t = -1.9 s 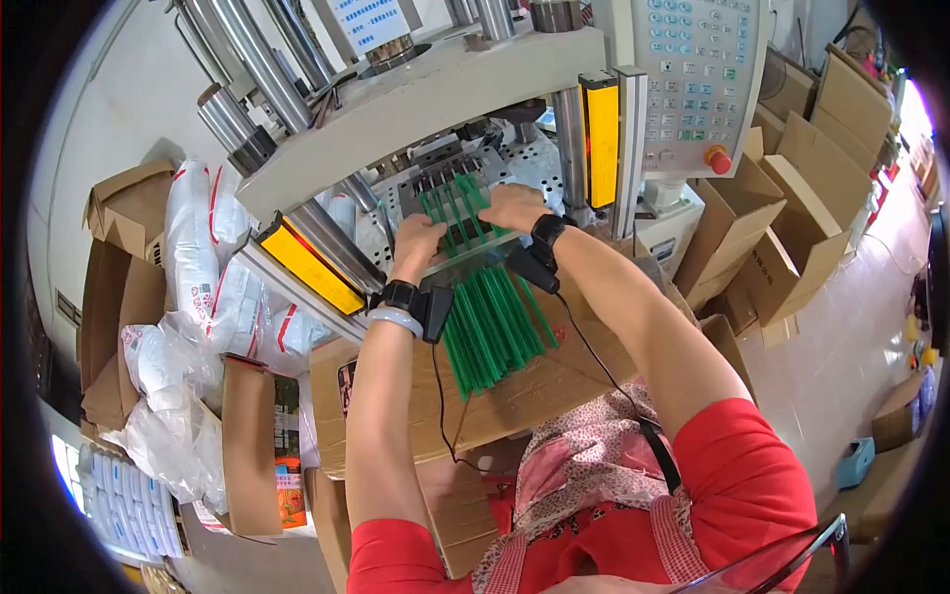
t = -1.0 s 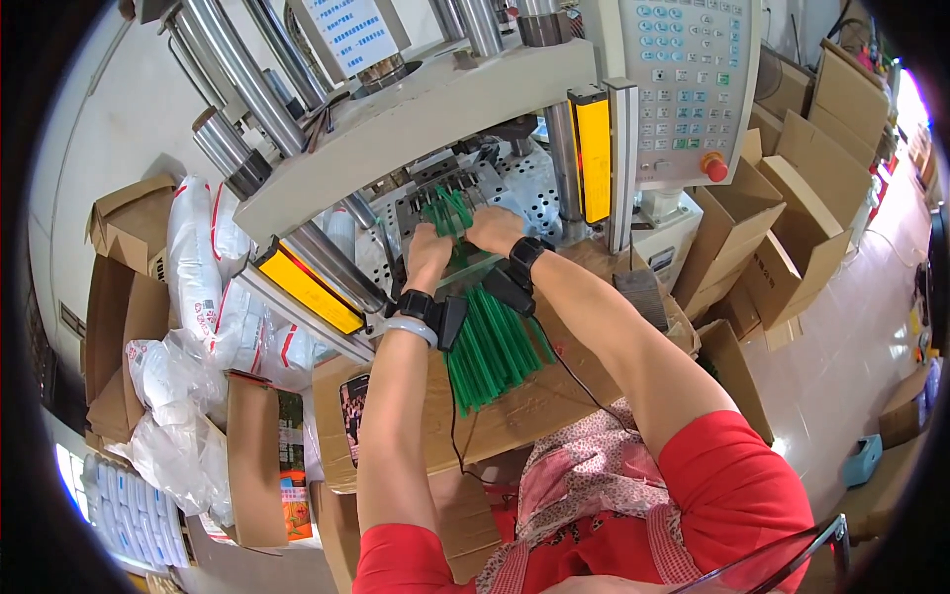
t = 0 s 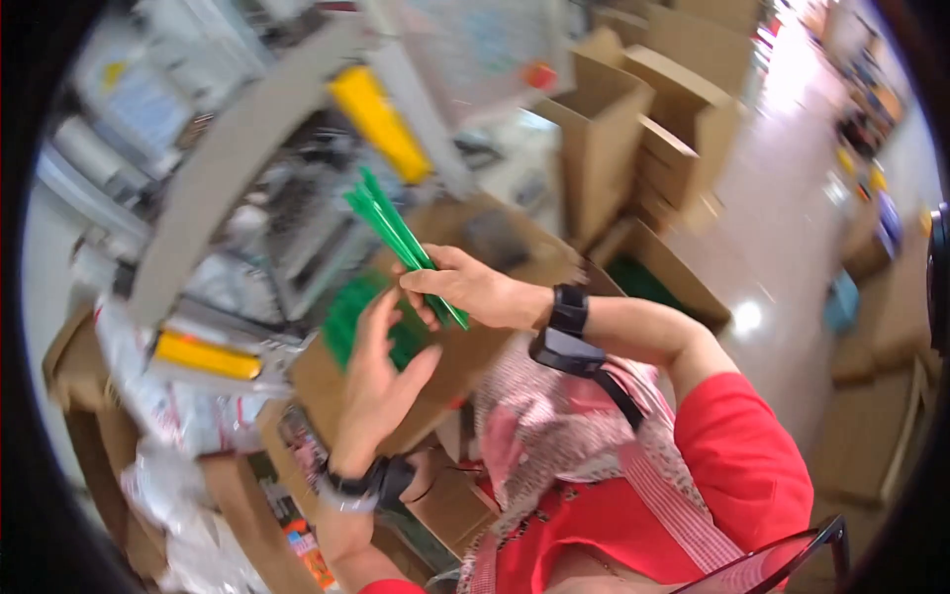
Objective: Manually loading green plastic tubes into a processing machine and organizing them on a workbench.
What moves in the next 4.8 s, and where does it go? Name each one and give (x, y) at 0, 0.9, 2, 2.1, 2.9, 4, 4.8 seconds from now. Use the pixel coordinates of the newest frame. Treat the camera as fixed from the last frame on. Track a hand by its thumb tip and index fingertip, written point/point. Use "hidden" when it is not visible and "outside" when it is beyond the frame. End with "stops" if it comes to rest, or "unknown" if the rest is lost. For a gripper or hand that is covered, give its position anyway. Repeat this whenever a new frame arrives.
bunch of green plastic tubes: hidden hidden (407, 271) (407, 272) (405, 267) (323, 238) (327, 242)
left hand: (423, 354)/(396, 295) (330, 410)/(324, 402) (346, 357)/(339, 373) (346, 357)/(340, 373) (349, 356)/(342, 372) (320, 252)/(318, 264) (315, 250)/(310, 265)
right hand: (405, 268)/(405, 277) (595, 239)/(588, 226) (416, 283)/(417, 265) (416, 283)/(418, 264) (423, 277)/(417, 255) (330, 241)/(341, 227) (342, 226)/(350, 214)

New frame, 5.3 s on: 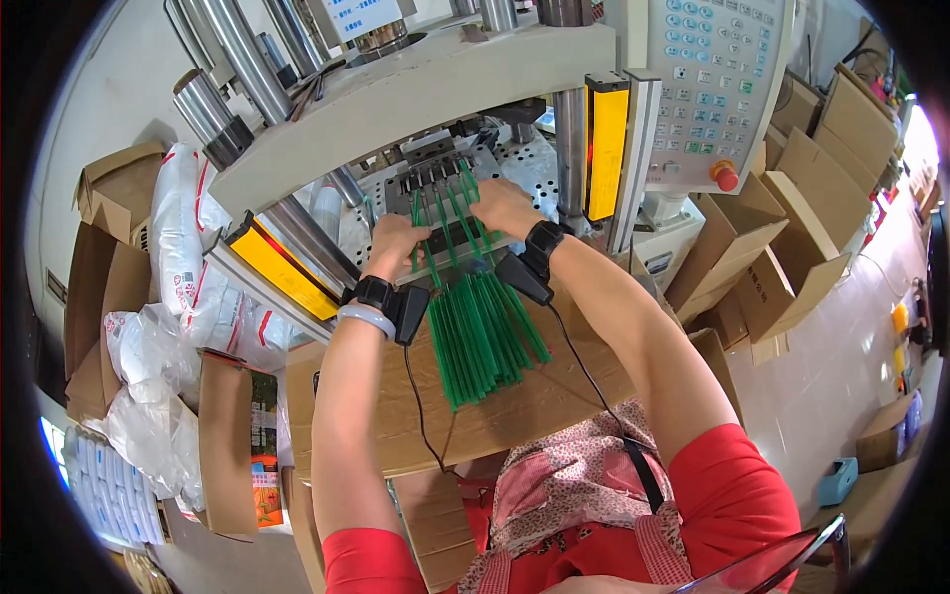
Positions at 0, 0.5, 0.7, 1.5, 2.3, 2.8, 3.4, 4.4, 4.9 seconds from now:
left hand: (429, 231)/(415, 238) (425, 227)/(418, 230) (407, 227)/(397, 224) (424, 231)/(415, 236) (422, 229)/(413, 231) (411, 248)/(399, 249) (412, 388)/(407, 391) (434, 415)/(430, 420) (432, 408)/(429, 412)
right hand: (478, 211)/(488, 206) (483, 205)/(488, 197) (452, 237)/(454, 225) (455, 253)/(464, 237) (470, 238)/(486, 229) (510, 256)/(516, 239) (646, 366)/(646, 339) (429, 273)/(412, 236) (429, 277)/(410, 238)

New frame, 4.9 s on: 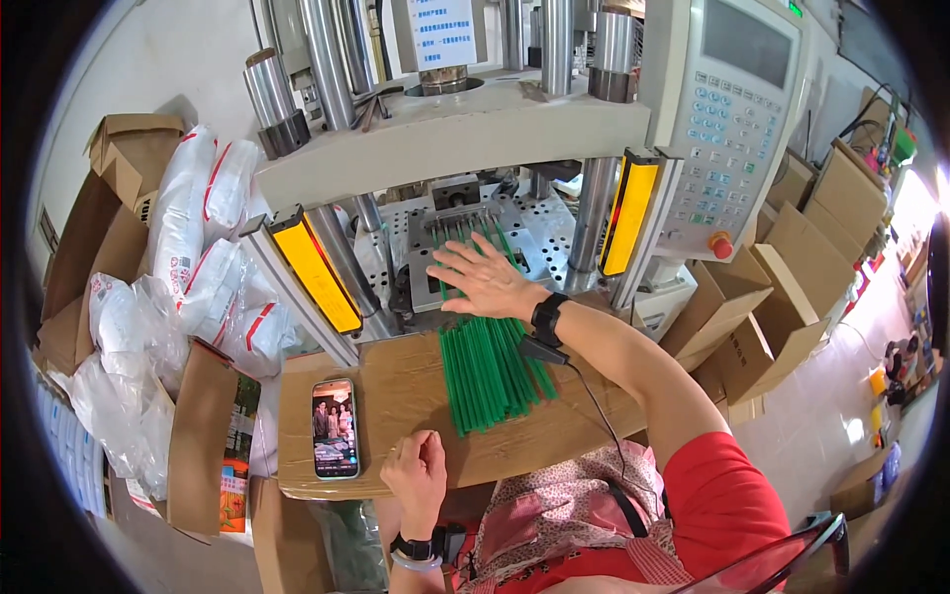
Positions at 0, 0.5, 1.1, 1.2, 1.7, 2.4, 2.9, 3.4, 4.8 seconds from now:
left hand: (432, 437)/(429, 440) (432, 438)/(428, 440) (436, 437)/(432, 441) (437, 435)/(432, 439) (437, 437)/(431, 440) (444, 434)/(436, 436) (441, 447)/(438, 448) (398, 484)/(406, 486) (406, 455)/(406, 455)

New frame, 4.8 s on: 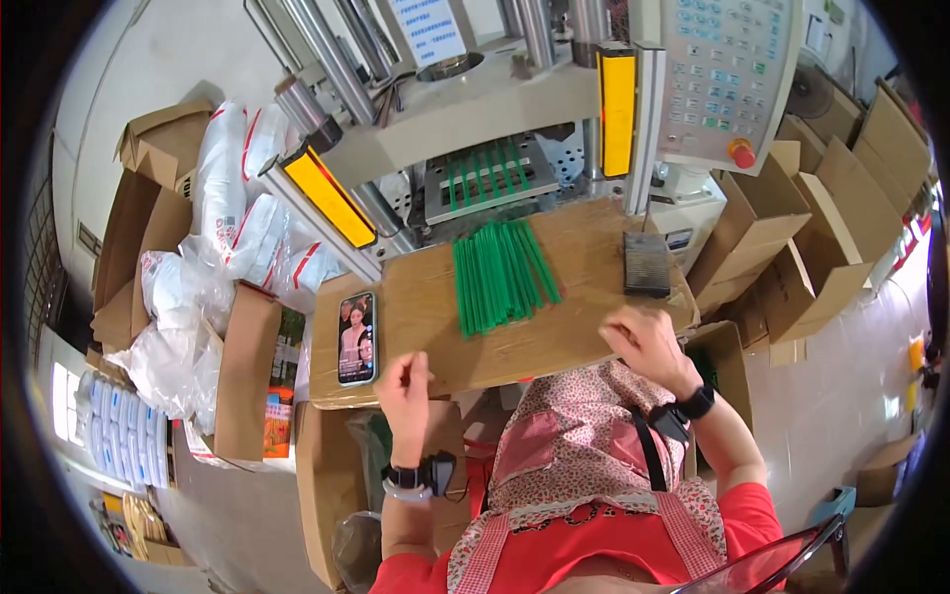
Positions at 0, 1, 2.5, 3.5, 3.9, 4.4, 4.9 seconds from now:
left hand: (422, 358)/(423, 360) (427, 337)/(424, 340) (425, 337)/(423, 340) (409, 334)/(406, 333) (407, 333)/(404, 331) (402, 334)/(400, 334) (397, 331)/(399, 331)
right hand: (606, 336)/(611, 331) (606, 311)/(611, 309) (605, 312)/(609, 309) (574, 310)/(585, 310) stops

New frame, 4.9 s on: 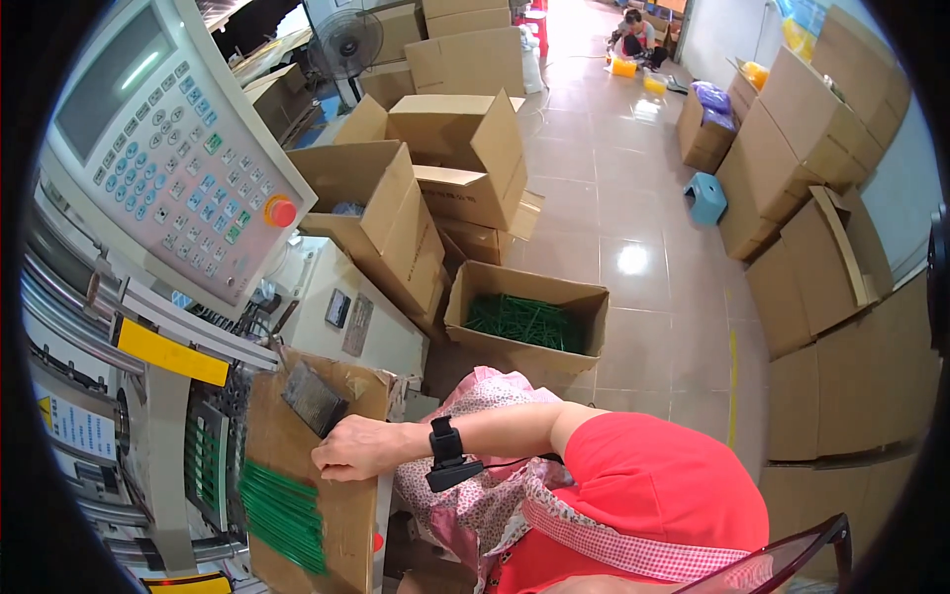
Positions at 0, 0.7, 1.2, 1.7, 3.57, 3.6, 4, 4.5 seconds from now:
left hand: outside outside outside outside outside outside outside (328, 591)/(333, 590)

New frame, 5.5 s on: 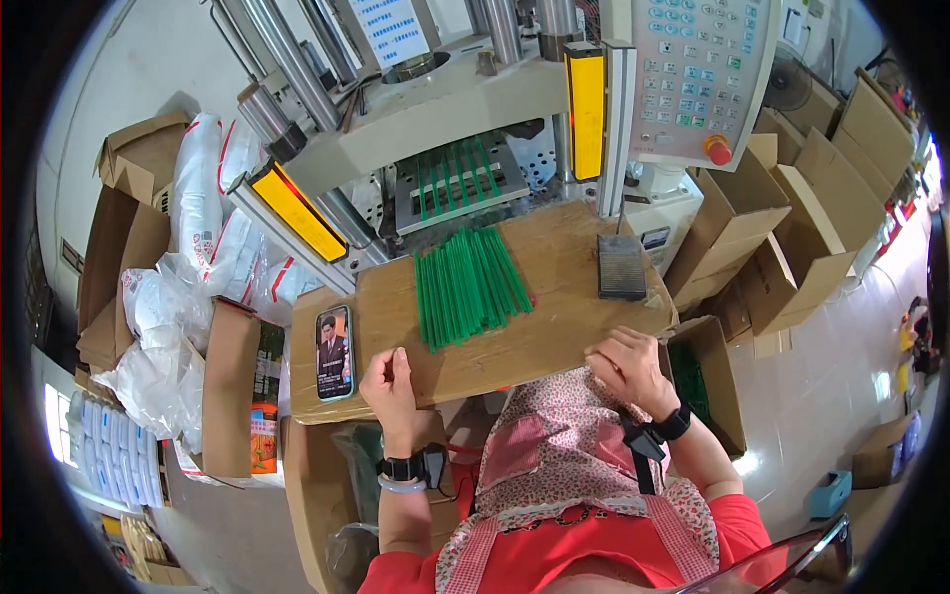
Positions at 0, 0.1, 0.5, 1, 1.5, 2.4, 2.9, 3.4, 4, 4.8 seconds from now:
green plastic runner scrap: hidden hidden (444, 129) (444, 129) (444, 130) (309, 295) hidden hidden hidden hidden
left hand: (399, 351)/(400, 355) (400, 352)/(400, 356) (401, 352)/(401, 355) (406, 240)/(402, 242) (435, 143)/(425, 140) (315, 334)/(309, 334) (269, 287)/(263, 289) (419, 198)/(420, 199) (434, 196)/(422, 187) (455, 189)/(448, 191)
right hand: (590, 364)/(598, 358) (590, 361)/(599, 358) (575, 356)/(585, 355) (558, 341)/(570, 341) (555, 360)/(566, 349) (564, 351)/(569, 344) (569, 336)/(571, 327) (497, 176)/(508, 177) (482, 179)/(494, 184) (466, 185)/(474, 187)

